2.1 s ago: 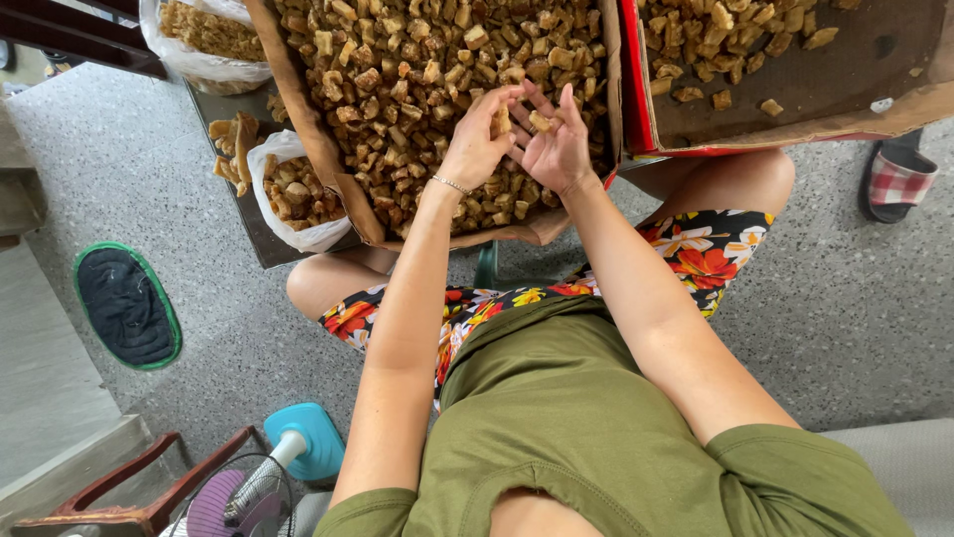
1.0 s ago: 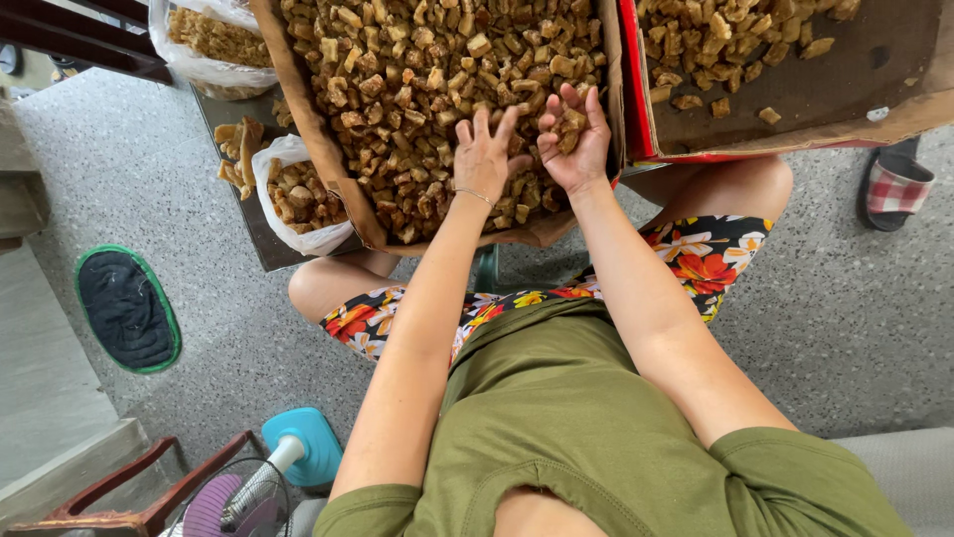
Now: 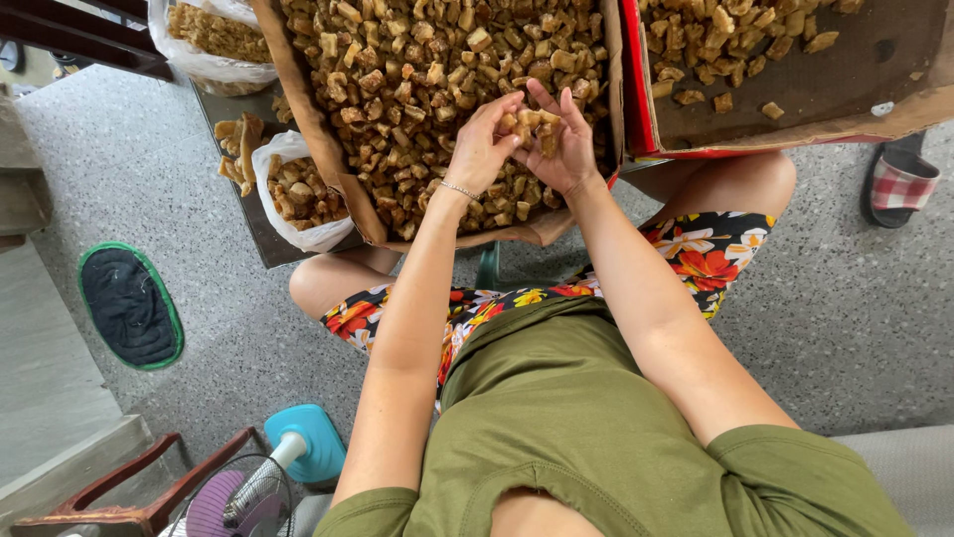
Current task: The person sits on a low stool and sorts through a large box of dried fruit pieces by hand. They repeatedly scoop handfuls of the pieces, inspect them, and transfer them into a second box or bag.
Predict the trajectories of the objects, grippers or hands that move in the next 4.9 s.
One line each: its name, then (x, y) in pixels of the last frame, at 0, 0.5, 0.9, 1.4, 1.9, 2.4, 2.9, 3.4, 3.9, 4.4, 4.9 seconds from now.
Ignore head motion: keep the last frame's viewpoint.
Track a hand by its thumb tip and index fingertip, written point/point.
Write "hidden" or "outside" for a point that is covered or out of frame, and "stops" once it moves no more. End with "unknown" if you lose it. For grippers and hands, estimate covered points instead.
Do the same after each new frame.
left hand: (518, 139)/(520, 91) (515, 112)/(505, 90) (522, 149)/(518, 121) (479, 139)/(483, 108) (471, 190)/(475, 150) (479, 188)/(476, 158) (504, 140)/(511, 112) (544, 90)/(552, 74) (474, 110)/(474, 88) (486, 131)/(483, 114) (515, 124)/(517, 106)
right hand: (571, 90)/(531, 82) (575, 90)/(528, 87) (583, 89)/(529, 85) (585, 85)/(546, 82) (597, 84)/(548, 82) (587, 85)/(542, 81) (583, 87)/(536, 79) (577, 87)/(525, 90) (588, 84)/(543, 82) (592, 87)/(553, 77) (578, 90)/(537, 81)

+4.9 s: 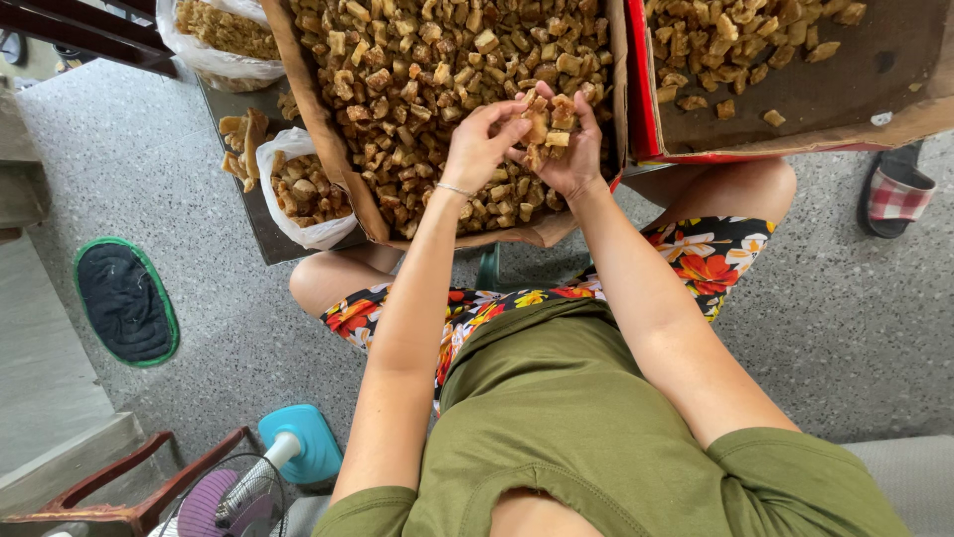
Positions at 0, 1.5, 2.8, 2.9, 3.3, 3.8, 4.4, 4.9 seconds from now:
handful of dried fruit pieces: hidden hidden hidden hidden hidden (497, 124) (522, 143) (526, 142)
left hand: (519, 126)/(520, 109) (522, 112)/(516, 88) (500, 230)/(465, 163) (500, 227)/(465, 161) (488, 222)/(460, 160) (475, 150)/(470, 138) (499, 102)/(503, 85) (481, 121)/(492, 117)
right hand: (581, 94)/(541, 84) (554, 99)/(521, 107) unknown

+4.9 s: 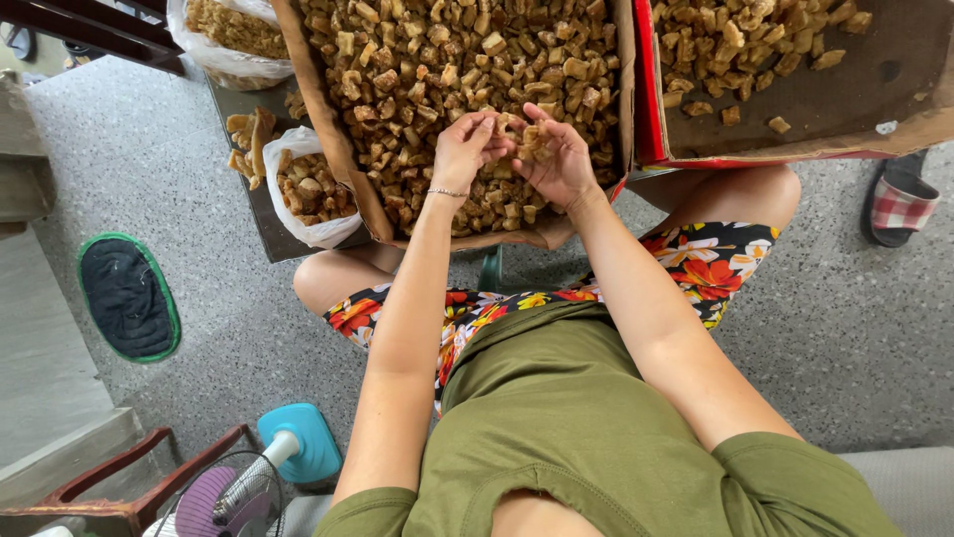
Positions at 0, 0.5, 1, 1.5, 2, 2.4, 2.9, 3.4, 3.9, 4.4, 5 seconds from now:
handful of dried fruit pieces: (532, 142) (535, 139) (526, 142) (518, 142) (525, 148) (519, 147) (552, 135) (557, 134) (519, 148) (523, 151) (534, 142)
left hand: (487, 119)/(498, 116) (524, 151)/(528, 128) (508, 129)/(509, 125) (501, 124)/(511, 133) (511, 136)/(508, 116) (492, 125)/(497, 125) (488, 117)/(490, 94) (490, 123)/(500, 113) (490, 117)/(507, 117) (487, 126)/(508, 118) (513, 140)/(506, 101)
right hand: (552, 118)/(526, 103) (553, 113)/(523, 107) (536, 127)/(522, 123) (527, 137)/(515, 126) (534, 130)/(523, 131) (526, 136)/(518, 131) (586, 101)/(552, 106) (576, 108)/(560, 100) (530, 135)/(514, 126) (537, 131)/(525, 131) (565, 111)/(535, 119)

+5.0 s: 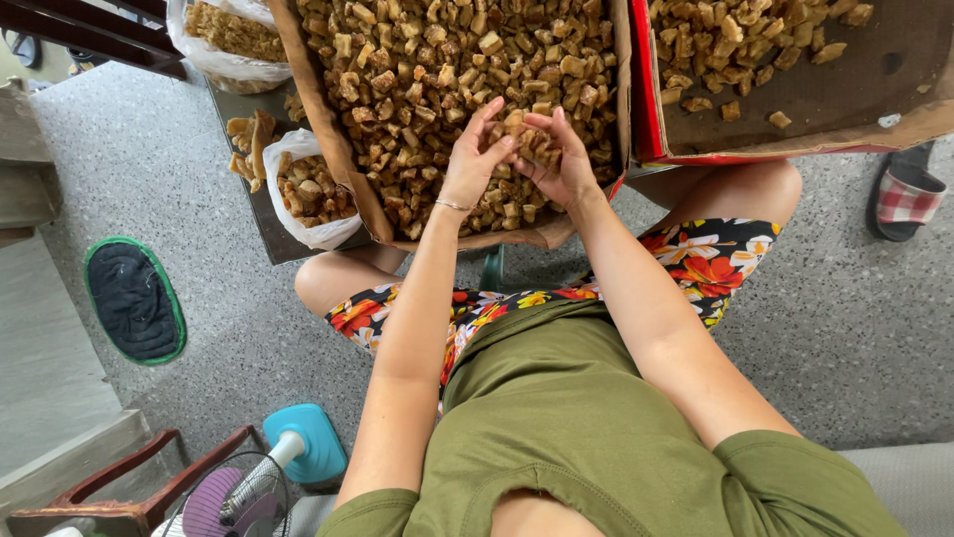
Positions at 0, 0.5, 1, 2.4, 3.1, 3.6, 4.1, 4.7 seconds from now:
handful of dried fruit pieces: (532, 142) (529, 145) (520, 165) (522, 161) (539, 150) (649, 65) hidden hidden
left hand: (511, 140)/(503, 101) (508, 131)/(508, 116) (516, 149)/(511, 132) (498, 131)/(498, 108) (523, 149)/(518, 108) (499, 176)/(490, 132) (560, 172)/(544, 105) (505, 149)/(490, 112)
right hand: (563, 110)/(533, 119) (545, 121)/(527, 122) (530, 134)/(508, 149) (529, 130)/(508, 131) (549, 116)/(528, 107) (701, 37)/(662, 29) (702, 13)/outside (560, 115)/(540, 110)

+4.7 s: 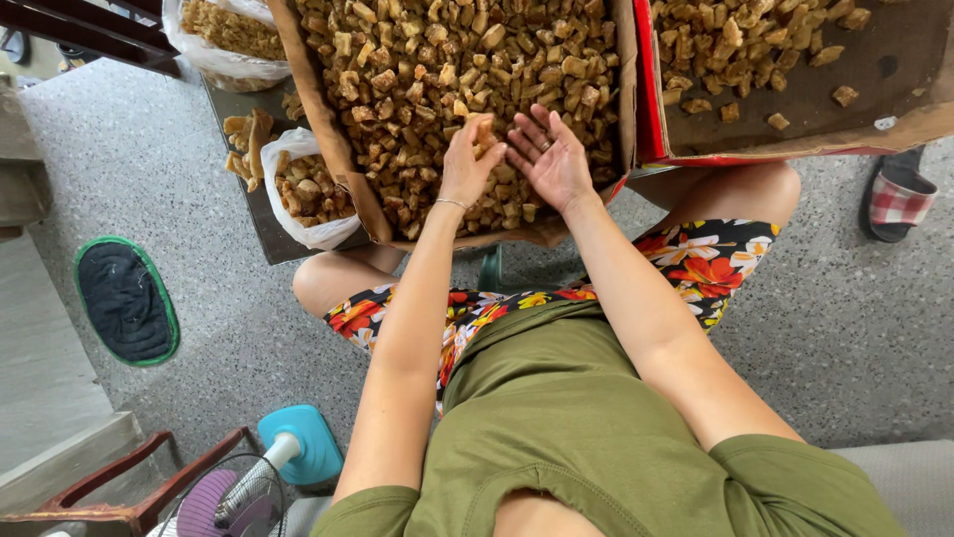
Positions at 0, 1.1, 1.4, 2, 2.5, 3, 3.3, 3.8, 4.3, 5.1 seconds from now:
handful of dried fruit pieces: (481, 131) (533, 152) (537, 147) (533, 160) (513, 167) (530, 150) (537, 144) (526, 149) (535, 151) (665, 53)
left hand: (504, 148)/(489, 111) (508, 116)/(525, 105) (504, 125)/(508, 102) (528, 146)/(528, 124) (504, 133)/(502, 127) (472, 111)/(474, 88) (462, 135)/(456, 107) (484, 129)/(496, 122) (528, 122)/(534, 110) (514, 197)/(490, 154)
right hand: (559, 114)/(539, 110) (577, 104)/(516, 109) (569, 105)/(520, 107) (552, 113)/(507, 133) (522, 133)/(504, 137) (557, 113)/(526, 114) (559, 111)/(534, 109) (563, 109)/(522, 111) (569, 107)/(521, 112) (718, 25)/(672, 25)

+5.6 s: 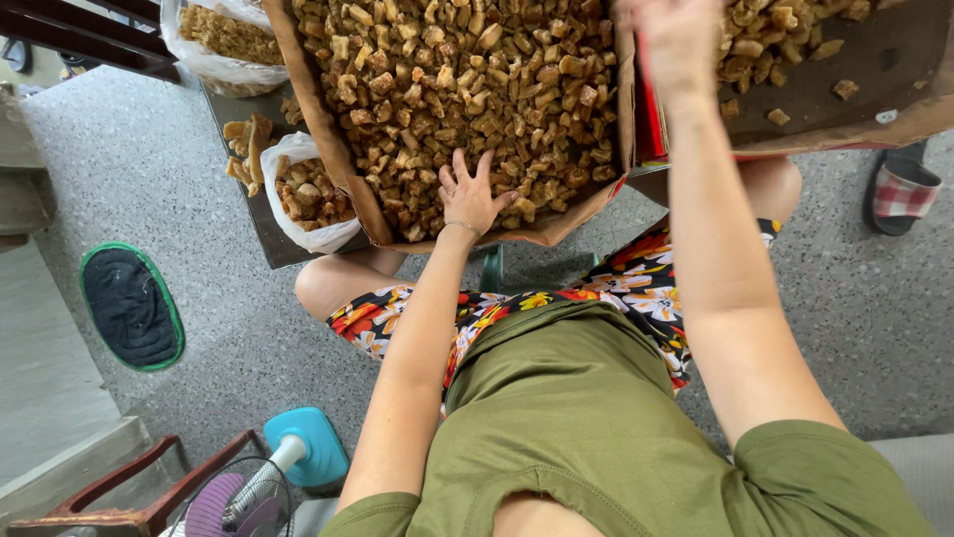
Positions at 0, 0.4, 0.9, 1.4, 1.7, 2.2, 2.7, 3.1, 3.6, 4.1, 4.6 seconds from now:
handful of dried fruit pieces: hidden hidden hidden (488, 134) (517, 147) (525, 152) (532, 152) (532, 145) (547, 130) (531, 136) (540, 137)
left hand: (514, 195)/(488, 154) (512, 198)/(486, 154) (461, 147)/(444, 127) (464, 135)/(468, 123) (476, 123)/(485, 114) (492, 129)/(492, 110) (522, 122)/(531, 107) (466, 132)/(463, 109) (490, 176)/(478, 147) (496, 143)/(506, 122) (479, 132)/(490, 101)

